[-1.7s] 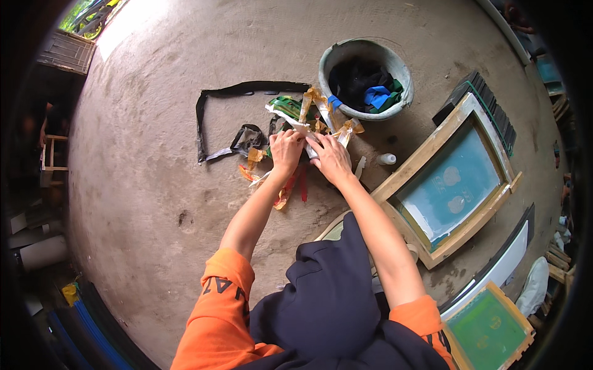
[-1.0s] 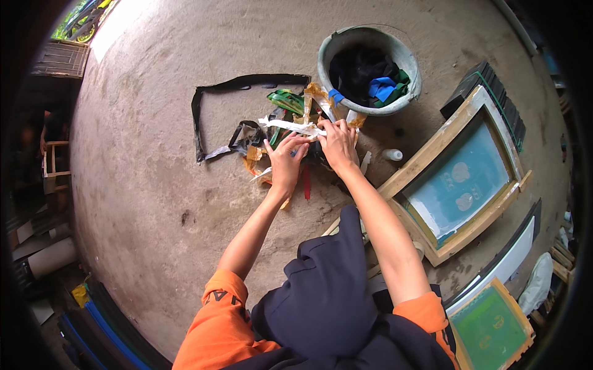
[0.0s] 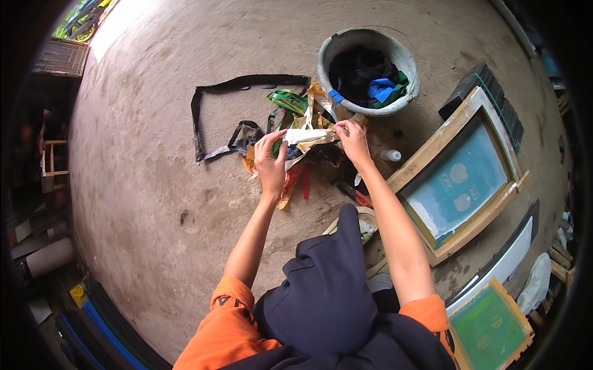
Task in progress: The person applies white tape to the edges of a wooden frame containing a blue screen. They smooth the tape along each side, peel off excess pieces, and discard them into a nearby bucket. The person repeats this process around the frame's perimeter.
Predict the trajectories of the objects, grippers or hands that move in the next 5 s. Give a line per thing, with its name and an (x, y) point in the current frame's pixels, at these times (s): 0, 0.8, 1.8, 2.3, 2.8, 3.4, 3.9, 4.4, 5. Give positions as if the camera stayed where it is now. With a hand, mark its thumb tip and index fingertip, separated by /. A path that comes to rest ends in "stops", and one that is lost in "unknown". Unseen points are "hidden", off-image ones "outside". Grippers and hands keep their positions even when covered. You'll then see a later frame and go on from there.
crumpled white tape strip: (308, 137) (325, 148) hidden hidden hidden hidden hidden hidden hidden
left hand: (291, 143)/(290, 132) (304, 116)/(306, 107) (408, 149)/(437, 132) stops
right hand: (334, 126)/(332, 127) (425, 146)/(423, 142) (430, 230)/(447, 222) (434, 231)/(439, 224) (433, 233)/(437, 227) (427, 241)/(429, 233) (428, 234)/(431, 227) (429, 231)/(431, 227) (435, 227)/(432, 228)

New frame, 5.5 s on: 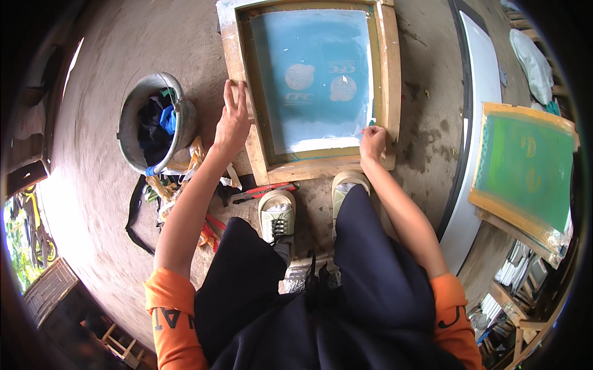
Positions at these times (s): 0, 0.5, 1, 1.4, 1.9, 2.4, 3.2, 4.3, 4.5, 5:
wooden frame with blue screen: (314, 81) (314, 81) (314, 81) (314, 81) (314, 81) (314, 81) (311, 81) (331, 44) outside (352, 28)
left hand: (249, 120)/(241, 82) (247, 122)/(238, 83) (247, 122)/(239, 83) (249, 122)/(240, 83) (244, 123)/(238, 84) (244, 123)/(237, 85) (243, 123)/(237, 85) (196, 52)/(221, 52) (114, 43)/(170, 15) (77, 100)/(95, 61)
right hand: (367, 129)/(368, 127) (344, 151)/(344, 145) (348, 132)/(349, 128) (368, 120)/(369, 100) (351, 139)/(365, 118) (371, 138)/(367, 122) (375, 124)/(377, 122) (435, 63)/(425, 58) (498, 60)/(491, 41) (466, 92)/(470, 66)

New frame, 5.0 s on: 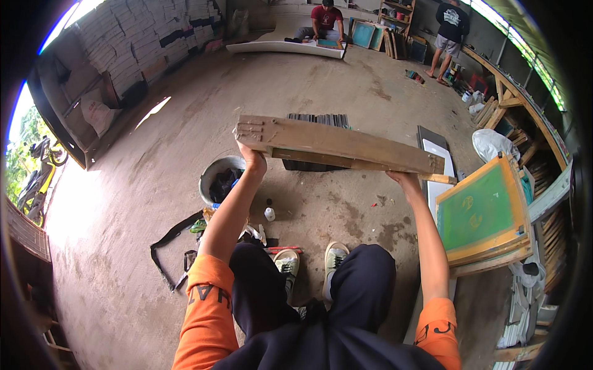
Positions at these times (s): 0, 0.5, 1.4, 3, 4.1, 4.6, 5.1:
wooden frame with blue screen: (338, 151) (341, 168) (335, 159) (329, 186) stops
left hand: (241, 133)/(251, 127) (263, 154)/(272, 152) (276, 133)/(280, 134) (294, 190)/(284, 179) stops
right hand: (391, 172)/(394, 162) (393, 183)/(395, 175) (387, 163)/(397, 156) (353, 209)/(358, 201) (357, 233)/(356, 227) stops

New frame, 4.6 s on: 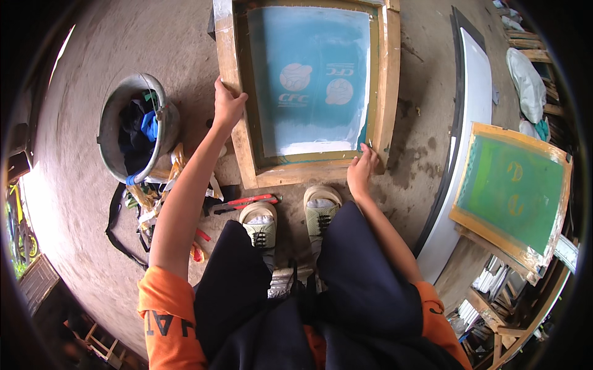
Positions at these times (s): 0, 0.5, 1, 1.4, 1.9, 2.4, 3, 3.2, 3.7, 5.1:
right hand: (356, 158)/(362, 145) (354, 154)/(358, 145) (349, 147)/(364, 133) (344, 141)/(362, 129) (352, 140)/(359, 127) (353, 137)/(361, 128) (352, 127)/(370, 117) (351, 127)/(372, 117) (349, 122)/(370, 110) (361, 113)/(367, 112)

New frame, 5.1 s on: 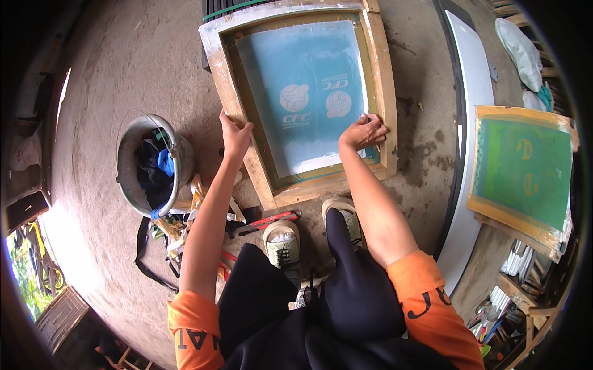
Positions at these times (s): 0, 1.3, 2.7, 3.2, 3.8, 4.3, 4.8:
right hand: (365, 119)/(370, 117) (365, 127)/(376, 116) (372, 121)/(374, 120) (369, 135)/(374, 118) (371, 124)/(372, 119) (372, 118)/(375, 117) (402, 127)/(403, 130)

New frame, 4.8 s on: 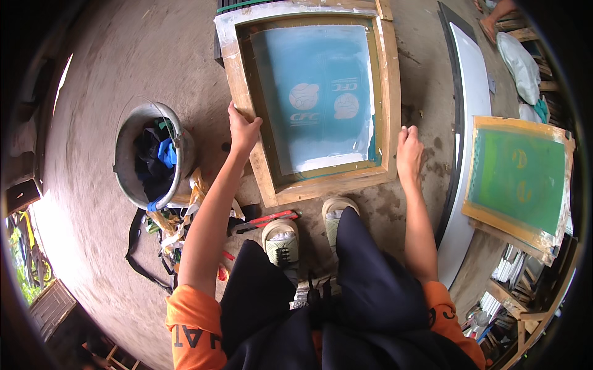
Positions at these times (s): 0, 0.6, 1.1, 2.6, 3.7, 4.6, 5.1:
right hand: (404, 132)/(405, 135) (352, 140)/(357, 120) (373, 117)/(372, 112) (377, 139)/(376, 126) (368, 129)/(370, 119) (372, 116)/(367, 109) (373, 125)/(369, 115)

